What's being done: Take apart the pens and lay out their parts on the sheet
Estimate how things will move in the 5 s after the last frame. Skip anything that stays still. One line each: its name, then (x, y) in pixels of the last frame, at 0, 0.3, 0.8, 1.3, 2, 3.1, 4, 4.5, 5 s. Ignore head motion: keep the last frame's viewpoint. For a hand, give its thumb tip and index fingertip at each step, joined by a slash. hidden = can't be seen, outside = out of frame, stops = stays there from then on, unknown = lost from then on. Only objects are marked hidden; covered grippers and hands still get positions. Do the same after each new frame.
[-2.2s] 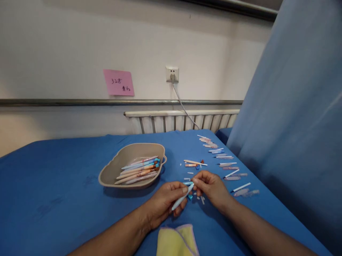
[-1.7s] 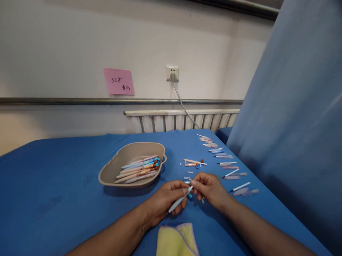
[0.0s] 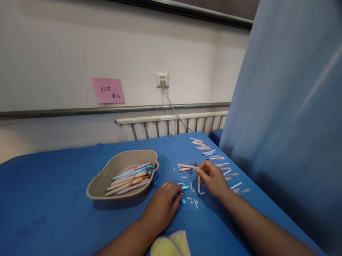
white ink refill: (199, 183) (196, 178) (204, 165) (196, 174) (193, 179) (181, 188) (180, 193) (182, 192) (181, 189)
left hand: (181, 196)/(185, 196) (193, 196)/(194, 196) (192, 190)/(194, 191) (183, 191)/(180, 190) (181, 190)/(179, 187) (175, 185)/(174, 186) (177, 187)/(175, 188) (178, 185)/(178, 191) (179, 188)/(180, 186)
right hand: (195, 169)/(199, 172) (193, 182)/(196, 186) (201, 163)/(200, 170) (191, 175)/(191, 179) (187, 181)/(187, 184) (185, 186)/(184, 189) (180, 196)/(179, 203) (182, 195)/(177, 184) (183, 192)/(177, 186)

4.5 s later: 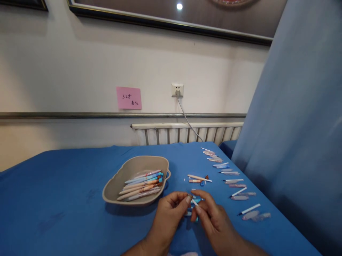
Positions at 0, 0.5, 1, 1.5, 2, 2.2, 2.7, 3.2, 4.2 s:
pale blue pen front barrel: (188, 214) (188, 214) (189, 213) (187, 200) (186, 190) (185, 193) (184, 195) (195, 209) (207, 231)
white ink refill: (196, 204) (195, 201) (204, 191) (203, 191) (203, 194) (203, 194) (204, 197) (204, 211) (215, 225)
left hand: (194, 197)/(193, 203) (194, 200)/(194, 198) (187, 216)/(190, 216) (187, 193)/(189, 195) (189, 193)/(188, 192) (190, 194)/(191, 192) (189, 196)/(192, 193) (194, 210)/(200, 210) (209, 234)/(216, 239)
right hand: (197, 208)/(191, 195) (198, 204)/(191, 197) (203, 190)/(200, 184) (204, 191)/(200, 185) (204, 195)/(200, 190) (204, 196)/(200, 190) (206, 199)/(199, 191) (208, 210)/(202, 213) (218, 185)/(200, 197)

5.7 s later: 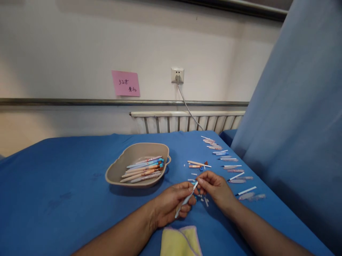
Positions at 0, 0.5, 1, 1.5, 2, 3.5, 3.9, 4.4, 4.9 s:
pale blue pen front barrel: (184, 203) (179, 196) (175, 185) (176, 186) (176, 185) (185, 191) (190, 189) (190, 188) (182, 197)
white ink refill: (195, 186) (192, 178) (182, 169) (183, 169) (183, 168) (193, 181) (195, 183) (195, 182) hidden
blue patterned pen rear barrel: (194, 181) (194, 181) (194, 181) (194, 181) (194, 183) (205, 174) (204, 175) (204, 175) (197, 182)
left hand: (195, 188)/(197, 193) (190, 179)/(191, 187) (183, 174)/(182, 177) (183, 174)/(182, 177) (183, 173)/(182, 178) (193, 183)/(192, 191) (194, 184)/(193, 193) (193, 183)/(193, 193) (191, 180)/(196, 190)
right hand: (198, 179)/(198, 182) (201, 174)/(199, 179) (206, 168)/(204, 172) (201, 177)/(199, 176) (198, 188)/(193, 186) (209, 167)/(205, 172) (208, 167)/(204, 173) (209, 166)/(205, 173) (203, 175)/(201, 180)

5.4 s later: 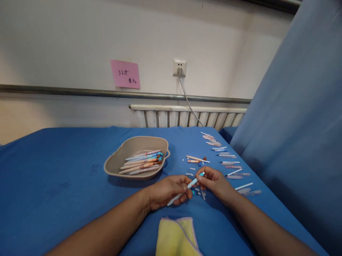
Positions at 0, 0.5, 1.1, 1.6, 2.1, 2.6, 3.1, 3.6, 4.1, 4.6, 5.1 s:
pale blue pen front barrel: (176, 197) (188, 186) (190, 184) (179, 197) (180, 171) (183, 173) (188, 182) (188, 181) (193, 187) (195, 198) (195, 199)
blue patterned pen rear barrel: (194, 181) (197, 180) (197, 180) (194, 187) (195, 177) (194, 177) (196, 182) (203, 170) (202, 166) (201, 172) (202, 174)
left hand: (192, 188)/(193, 189) (193, 185)/(194, 187) (194, 183)/(192, 188) (193, 188)/(194, 188) (192, 175)/(187, 172) (188, 169)/(187, 169) (193, 179)/(190, 186) (190, 177)/(193, 186) (200, 183)/(199, 189) (199, 188)/(202, 196) (202, 193)/(197, 198)
right hand: (197, 177)/(197, 180) (196, 179)/(196, 179) (194, 182)/(197, 182) (196, 192)/(191, 192) (195, 181)/(192, 183) (197, 177)/(199, 186) (198, 181)/(199, 188) (203, 173)/(198, 170) (199, 171)/(200, 178) (204, 168)/(197, 170) (210, 164)/(202, 164)

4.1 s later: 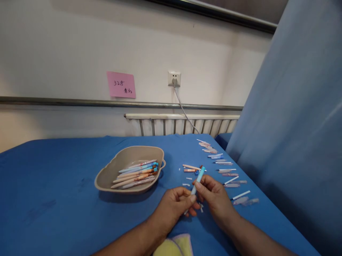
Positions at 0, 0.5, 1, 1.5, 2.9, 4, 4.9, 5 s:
pale blue pen front barrel: (191, 200) (193, 213) (193, 214) (194, 219) (192, 209) (187, 207) (176, 192) (175, 189)
blue patterned pen rear barrel: (199, 177) (198, 183) (200, 186) (200, 187) (197, 181) (191, 181) (183, 173) (183, 172)
left hand: (198, 195)/(197, 202) (197, 201)/(200, 210) (200, 207)/(195, 212) (198, 203)/(203, 214) (196, 196)/(198, 205) (190, 190)/(195, 199) (180, 183)/(185, 181) (179, 181)/(185, 181)
right hand: (196, 182)/(197, 190) (201, 179)/(194, 182) (206, 175)/(199, 175) (202, 179)/(198, 183) (192, 185)/(197, 193) (202, 175)/(196, 184) (199, 177)/(199, 182) (199, 176)/(199, 181)

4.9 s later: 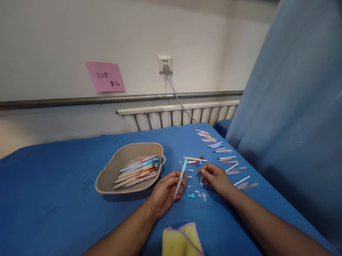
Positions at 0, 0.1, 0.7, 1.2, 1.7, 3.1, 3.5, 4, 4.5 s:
pale blue pen front barrel: (178, 188) (177, 185) (176, 189) (177, 192) (176, 193) (184, 190) (183, 190) (177, 202) (175, 203)
blue patterned pen rear barrel: (184, 168) (183, 167) (183, 169) (182, 170) (184, 172) (193, 182) (193, 180) (193, 181) (192, 183)
teal pen end cap: (192, 196) (192, 196) (192, 196) (192, 196) (193, 190) (200, 176) (199, 173) (198, 174) (198, 176)
left hand: (181, 178)/(186, 176) (180, 176)/(186, 176) (181, 175)/(185, 180) (182, 177)/(183, 178) (184, 179)/(184, 178) (191, 189)/(192, 188) (189, 187)/(190, 187) (189, 187)/(191, 189) (188, 187)/(191, 189)
right hand: (200, 170)/(201, 174) (199, 169)/(200, 173) (203, 166)/(204, 170) (195, 183)/(197, 185) (195, 192)/(195, 190) (200, 176)/(198, 177) (204, 168)/(196, 169) (202, 170)/(201, 179) (198, 173)/(199, 179)

